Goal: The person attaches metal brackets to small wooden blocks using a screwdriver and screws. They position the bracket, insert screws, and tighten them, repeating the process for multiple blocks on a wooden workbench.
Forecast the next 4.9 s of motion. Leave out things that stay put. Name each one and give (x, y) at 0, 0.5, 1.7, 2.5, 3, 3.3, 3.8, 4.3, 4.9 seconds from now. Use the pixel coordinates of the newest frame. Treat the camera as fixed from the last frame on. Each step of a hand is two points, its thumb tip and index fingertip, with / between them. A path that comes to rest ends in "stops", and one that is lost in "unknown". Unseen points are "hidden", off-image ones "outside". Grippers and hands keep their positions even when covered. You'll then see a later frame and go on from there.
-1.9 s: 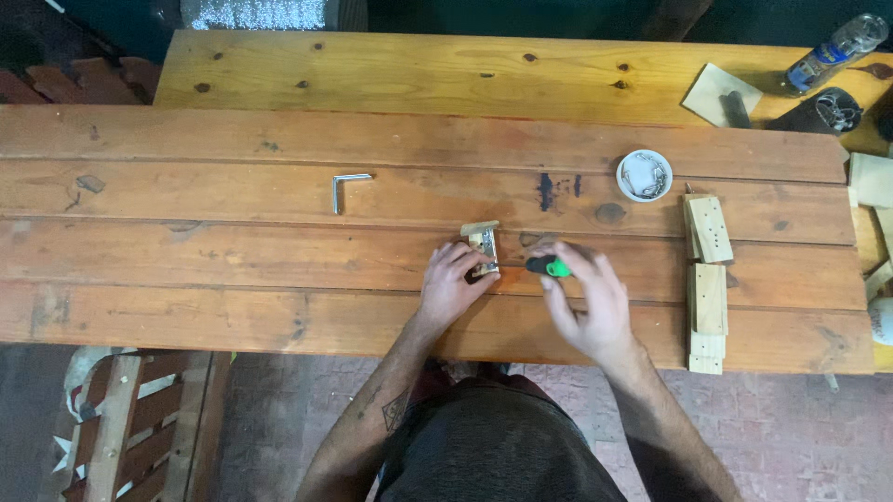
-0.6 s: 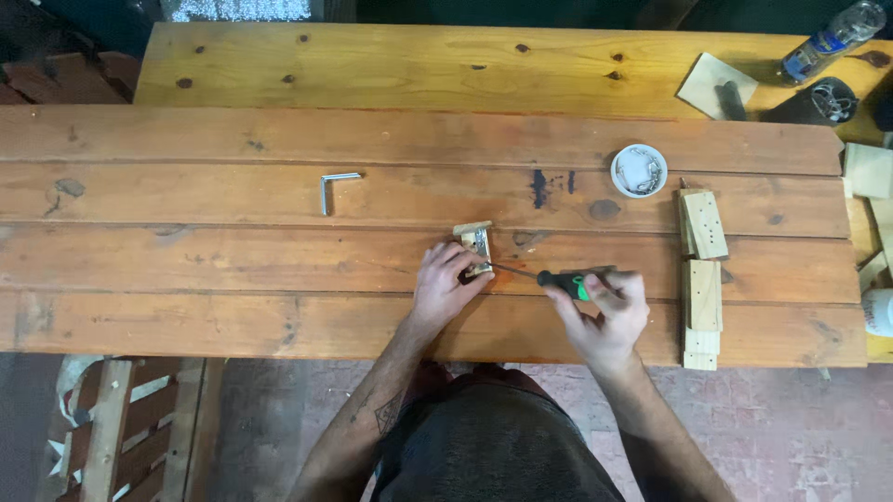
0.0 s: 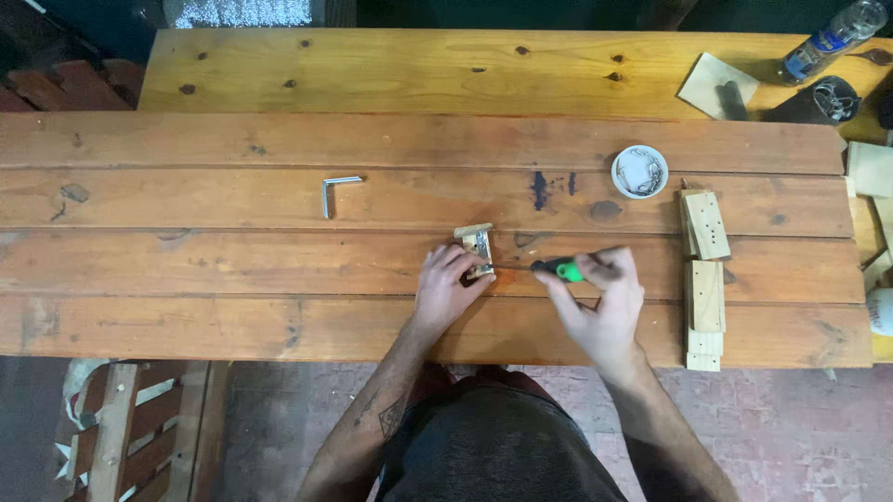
green and black screwdriver: (544, 266) (542, 254) (544, 267) (543, 270) (538, 273) (570, 261) (600, 244) (583, 241) (583, 241)
L-shaped assembly of wooden blocks and bracket: (476, 248) (477, 247) (475, 245) (474, 247) (473, 246) (472, 244) (477, 244) (478, 243) (511, 241)
right hand: (552, 276)/(580, 261) (558, 256)/(562, 237) (561, 276)/(579, 259) (554, 277)/(576, 256) (537, 282)/(559, 263) (586, 270)/(604, 252) (609, 276)/(632, 266) (527, 259)/(528, 216) (538, 259)/(529, 237)

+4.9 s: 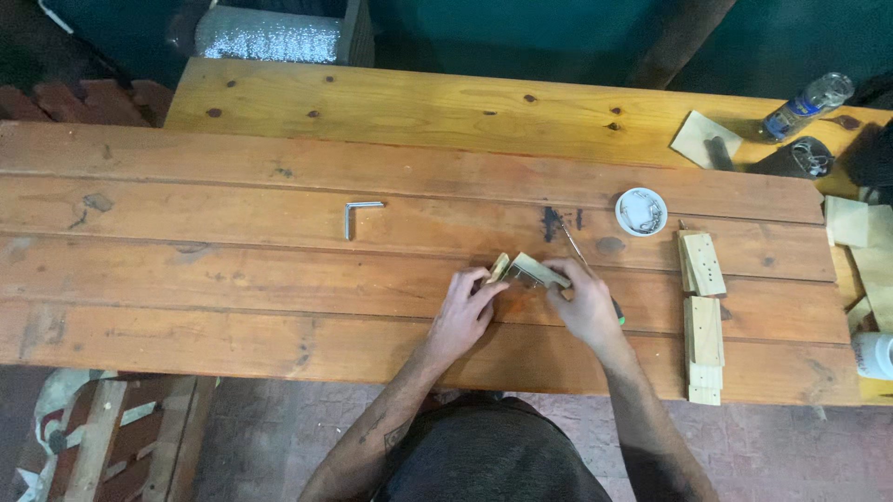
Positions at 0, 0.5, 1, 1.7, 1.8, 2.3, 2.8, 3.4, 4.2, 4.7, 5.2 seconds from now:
L-shaped assembly of wooden blocks and bracket: (522, 269) (500, 276) (446, 218) (421, 173) (433, 161) stops
metal L-bracket: (353, 208) (353, 208) (353, 208) (353, 208) (353, 208) (353, 208) (361, 210) (498, 272) (495, 280) (494, 274) (488, 272)
small wooden block: (705, 330) (705, 330) (705, 330) (705, 330) (705, 330) (705, 330) (705, 330) (705, 330) (694, 316) (652, 310) (502, 280)
left hand: (491, 300)/(507, 284) (489, 305)/(494, 268) (409, 279)/(417, 270) (404, 284)/(411, 280) (401, 284)/(408, 279) (370, 249)/(381, 239) (359, 211)/(362, 209) (495, 267)/(500, 258) (498, 265)/(492, 260) (490, 259)/(488, 258) (482, 256)/(481, 253)
right hand: (551, 287)/(543, 265) (513, 272)/(503, 252) (458, 206)/(452, 209) (429, 164)/(413, 156) (434, 172)/(411, 146) (479, 292)/(485, 260) (498, 291)/(506, 261) (525, 302)/(535, 271) (684, 332)/(707, 328) (657, 336)/(675, 317) (498, 304)/(511, 280)

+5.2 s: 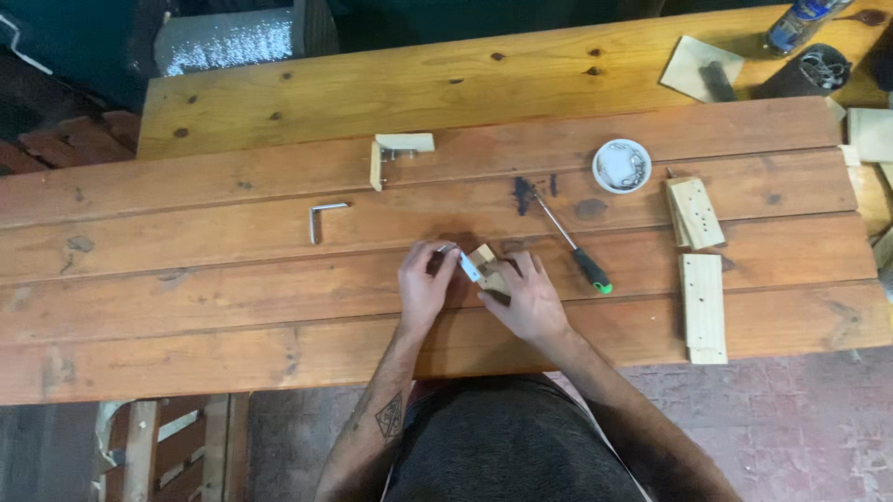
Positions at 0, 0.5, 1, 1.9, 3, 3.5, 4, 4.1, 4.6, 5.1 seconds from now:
small wooden block: (488, 268) (475, 267) (475, 269) (474, 273) (478, 280) stops
right hand: (484, 296)/(491, 269) (464, 302)/(462, 281) (471, 310)/(466, 284) (466, 314)/(464, 283) (469, 320)/(469, 289) (472, 320)/(470, 289) (472, 320)/(471, 289) (471, 320)/(471, 288) (469, 320)/(468, 290) (593, 210)/(599, 206)

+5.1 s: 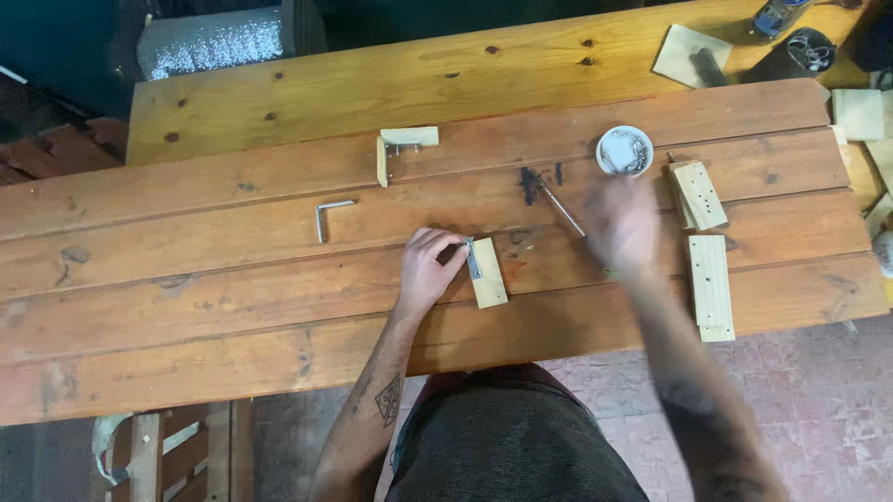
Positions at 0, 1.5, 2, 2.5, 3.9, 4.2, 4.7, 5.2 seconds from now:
green and black screwdriver: (576, 230) (576, 230) (576, 230) (576, 230) (580, 238) (592, 211) (502, 230) (497, 230)
right hand: (600, 197)/(605, 193) (489, 239)/(482, 230) (478, 257)/(476, 246) (469, 254)/(474, 244) (580, 258)/(589, 231) (603, 224)/(615, 195) (512, 231)/(505, 190) (509, 232)/(503, 197)

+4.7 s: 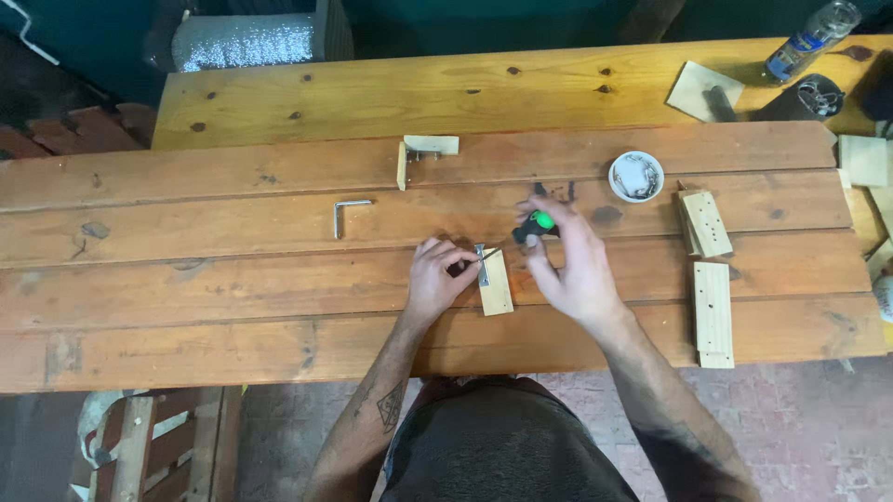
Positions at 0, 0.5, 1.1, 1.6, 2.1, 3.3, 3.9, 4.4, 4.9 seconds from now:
green and black screwdriver: (523, 234) (517, 233) (504, 241) (500, 232) (496, 235) (499, 232) (492, 224) (482, 241) (491, 230)
right hand: (531, 237)/(529, 197) (529, 237)/(527, 203) (499, 249)/(500, 224) (499, 243)/(497, 219) (496, 246)/(497, 224) (489, 245)/(488, 225) (494, 237)/(485, 214) (475, 250)/(474, 228) (497, 243)/(478, 219)

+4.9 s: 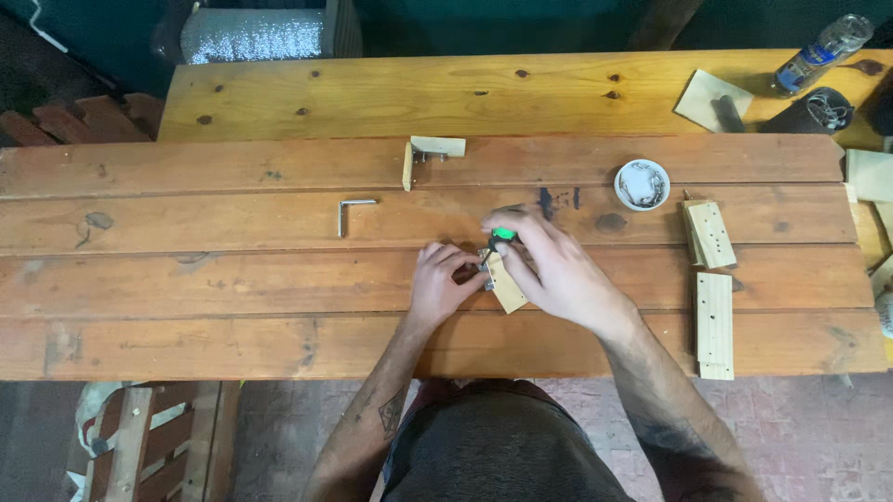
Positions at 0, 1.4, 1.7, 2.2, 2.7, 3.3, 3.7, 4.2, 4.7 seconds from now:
green and black screwdriver: (498, 238) (579, 200) (607, 215) (595, 227) stops
right hand: (502, 248)/(484, 224) (578, 224)/(604, 212) (606, 245)/(638, 244) (521, 308)/(534, 278) (568, 256)/(575, 244) (657, 180)/(650, 176) (657, 177)/(651, 171) (502, 276)/(500, 271) (497, 279)/(498, 287)

